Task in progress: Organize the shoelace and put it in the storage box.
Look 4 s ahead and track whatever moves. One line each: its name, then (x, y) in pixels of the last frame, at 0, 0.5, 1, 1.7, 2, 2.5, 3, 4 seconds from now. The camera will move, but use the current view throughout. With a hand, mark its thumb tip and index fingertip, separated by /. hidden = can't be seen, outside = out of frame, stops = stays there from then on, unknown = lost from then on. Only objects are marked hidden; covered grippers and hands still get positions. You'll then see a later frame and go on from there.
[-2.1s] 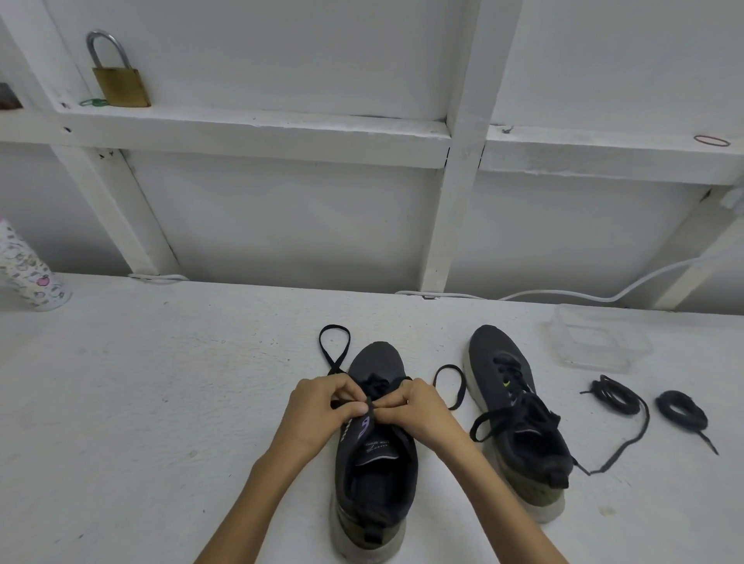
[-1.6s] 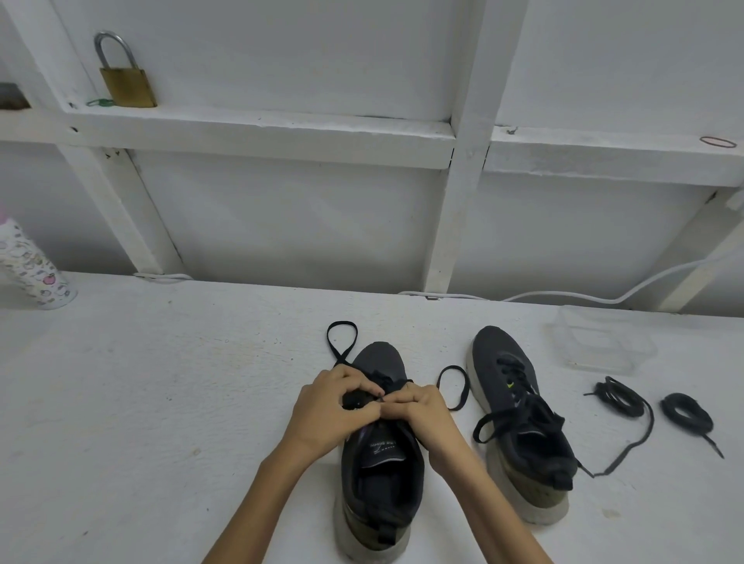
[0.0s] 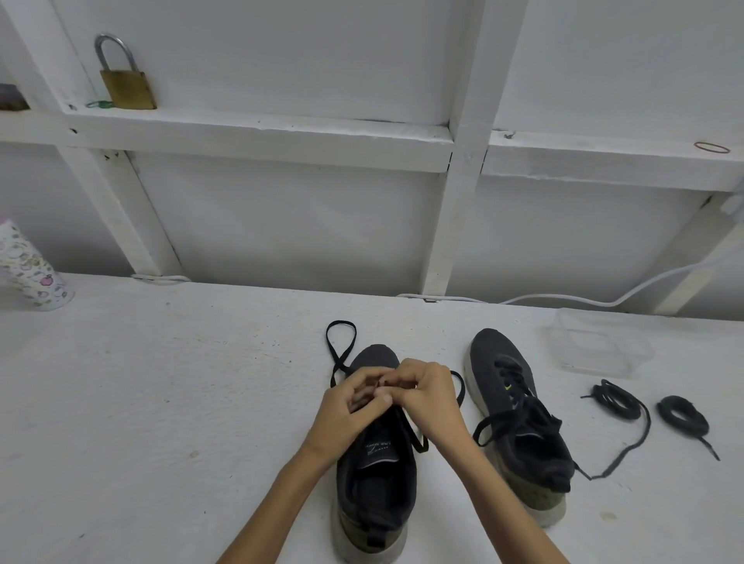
flat black shoelace: (379, 388) (383, 322) (379, 371) (381, 356) (393, 285) (376, 344) (387, 343) (384, 326)
left hand: (390, 396)/(394, 373) (396, 392)/(399, 382) (392, 388)/(396, 381) (403, 399)/(400, 382) (402, 400)/(397, 384) (386, 344)/(393, 350) (404, 393)/(391, 363) (403, 388)/(403, 360)
right hand: (375, 390)/(372, 386) (382, 258)/(388, 258) (398, 292)/(404, 294) (371, 330)/(379, 341) (392, 211)/(396, 218) (398, 343)/(398, 342) (376, 353)/(380, 363) (373, 297)/(376, 301)

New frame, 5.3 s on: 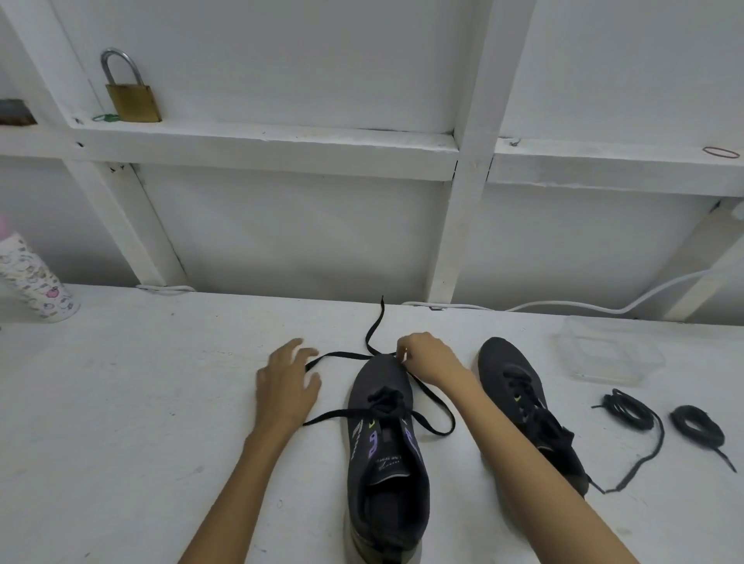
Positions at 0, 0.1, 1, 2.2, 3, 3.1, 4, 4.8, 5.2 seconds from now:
left hand: (313, 373)/(314, 352) (330, 370)/(338, 344) (357, 356)/(354, 355) (402, 434)/(407, 432) (401, 433)/(404, 428) (403, 435)/(406, 433) (358, 405)/(361, 422) (363, 428)/(367, 424) (364, 424)/(369, 413)
right hand: (413, 358)/(400, 357) (416, 365)/(404, 369) (411, 351)/(403, 354) (417, 421)/(415, 424) (413, 425)/(417, 437) (408, 425)/(418, 438) (394, 419)/(392, 421) (380, 439)/(376, 437) (382, 438)/(378, 433)

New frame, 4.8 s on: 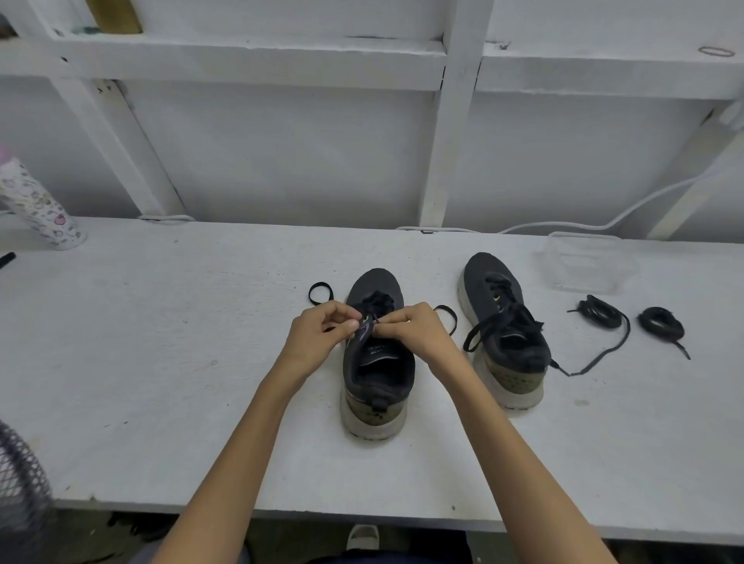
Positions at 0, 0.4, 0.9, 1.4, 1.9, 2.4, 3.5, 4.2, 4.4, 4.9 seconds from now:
left hand: (355, 321)/(359, 318) (356, 318)/(360, 308) (359, 310)/(367, 302) (359, 311)/(363, 304) (358, 313)/(357, 307) (359, 319)/(360, 293) (363, 321)/(374, 302) (377, 309)/(379, 317) (381, 317)/(378, 295) (399, 314)/(398, 305)
right hand: (371, 330)/(367, 329) (372, 329)/(368, 325) (370, 332)/(365, 327) (371, 331)/(369, 326) (373, 331)/(369, 326) (372, 329)/(368, 327) (374, 323)/(377, 332) (377, 308)/(374, 295) (378, 303)/(373, 300) (386, 286)/(381, 285)

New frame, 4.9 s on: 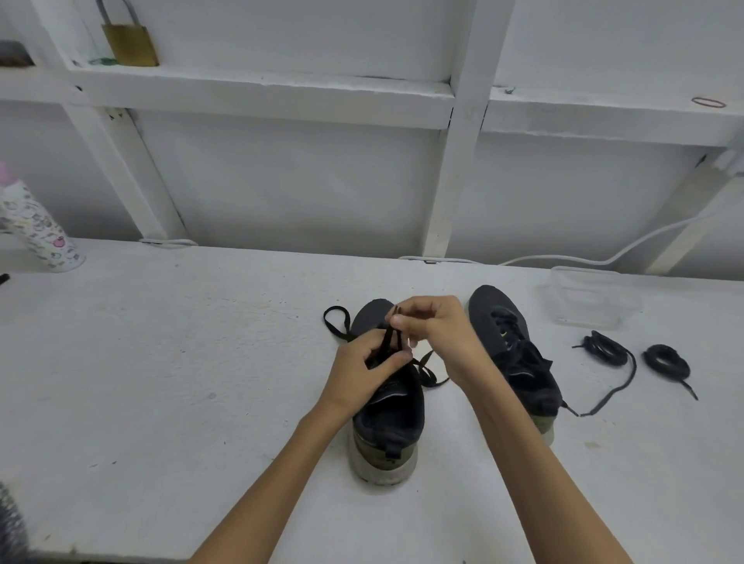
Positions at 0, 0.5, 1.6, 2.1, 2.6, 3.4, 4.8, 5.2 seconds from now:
flat black shoelace: (393, 338) (400, 263) (391, 302) (383, 259) (395, 303) (386, 307) (387, 355) (387, 354)
left hand: (407, 351)/(406, 341) (403, 345)/(403, 346) (409, 348)/(411, 343) (397, 325)/(404, 329) (411, 326)/(405, 311) (412, 361)/(393, 332) (333, 308)/(329, 287) (324, 307)/(328, 292)
right hand: (395, 322)/(390, 321) (411, 160)/(413, 158) (394, 278)/(402, 280) (407, 218)/(405, 229) (383, 318)/(397, 333) (380, 286)/(381, 292) (422, 305)/(411, 298) (435, 280)/(424, 269)

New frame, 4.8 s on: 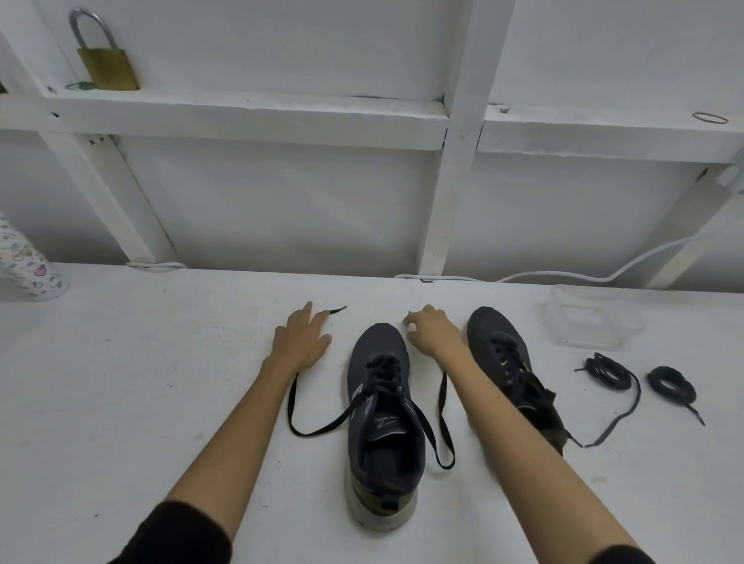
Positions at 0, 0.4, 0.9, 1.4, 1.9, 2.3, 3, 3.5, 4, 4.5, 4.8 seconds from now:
left hand: (327, 334)/(322, 310) (317, 335)/(321, 319) (346, 381)/(355, 386) (403, 408)/(402, 404) (402, 411)/(402, 404) (400, 408)/(396, 409) (352, 384)/(366, 377) (358, 408)/(365, 399) (363, 410)/(367, 409) (363, 405)/(370, 408) (368, 408)/(375, 406)
right hand: (418, 328)/(408, 320) (432, 305)/(420, 292) (421, 407)/(418, 406) (418, 406)/(416, 408) (410, 401)/(417, 408) (401, 399)/(402, 390) (385, 392)/(381, 391) (375, 401)/(374, 397) stops

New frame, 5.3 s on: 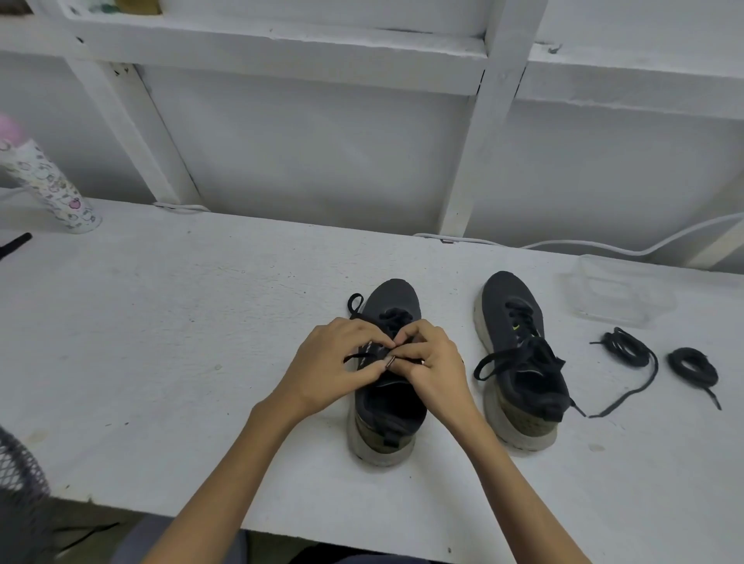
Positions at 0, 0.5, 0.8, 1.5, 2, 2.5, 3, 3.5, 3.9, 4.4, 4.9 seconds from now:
flat black shoelace: (388, 328) (387, 332) (392, 329) (394, 327) (397, 327) (397, 323) (399, 320) (426, 215) (404, 309) (417, 277) (400, 273)
left hand: (386, 361)/(394, 344) (368, 359)/(381, 343) (398, 350)/(402, 339) (396, 337)/(396, 325) (399, 362)/(400, 335) (427, 347)/(425, 327) (418, 350)/(419, 339) (416, 348)/(420, 340) (414, 335)/(420, 335) (419, 354)/(421, 339) (419, 355)/(421, 340)
right hand: (387, 358)/(380, 359) (401, 356)/(396, 356) (399, 347)/(396, 343) (380, 344)/(379, 343) (391, 326)/(391, 325) (396, 329)/(398, 324) (389, 295)/(395, 295) (450, 82)/(461, 86) (398, 313)/(422, 337) (404, 242)/(412, 254) (389, 245)/(393, 252)

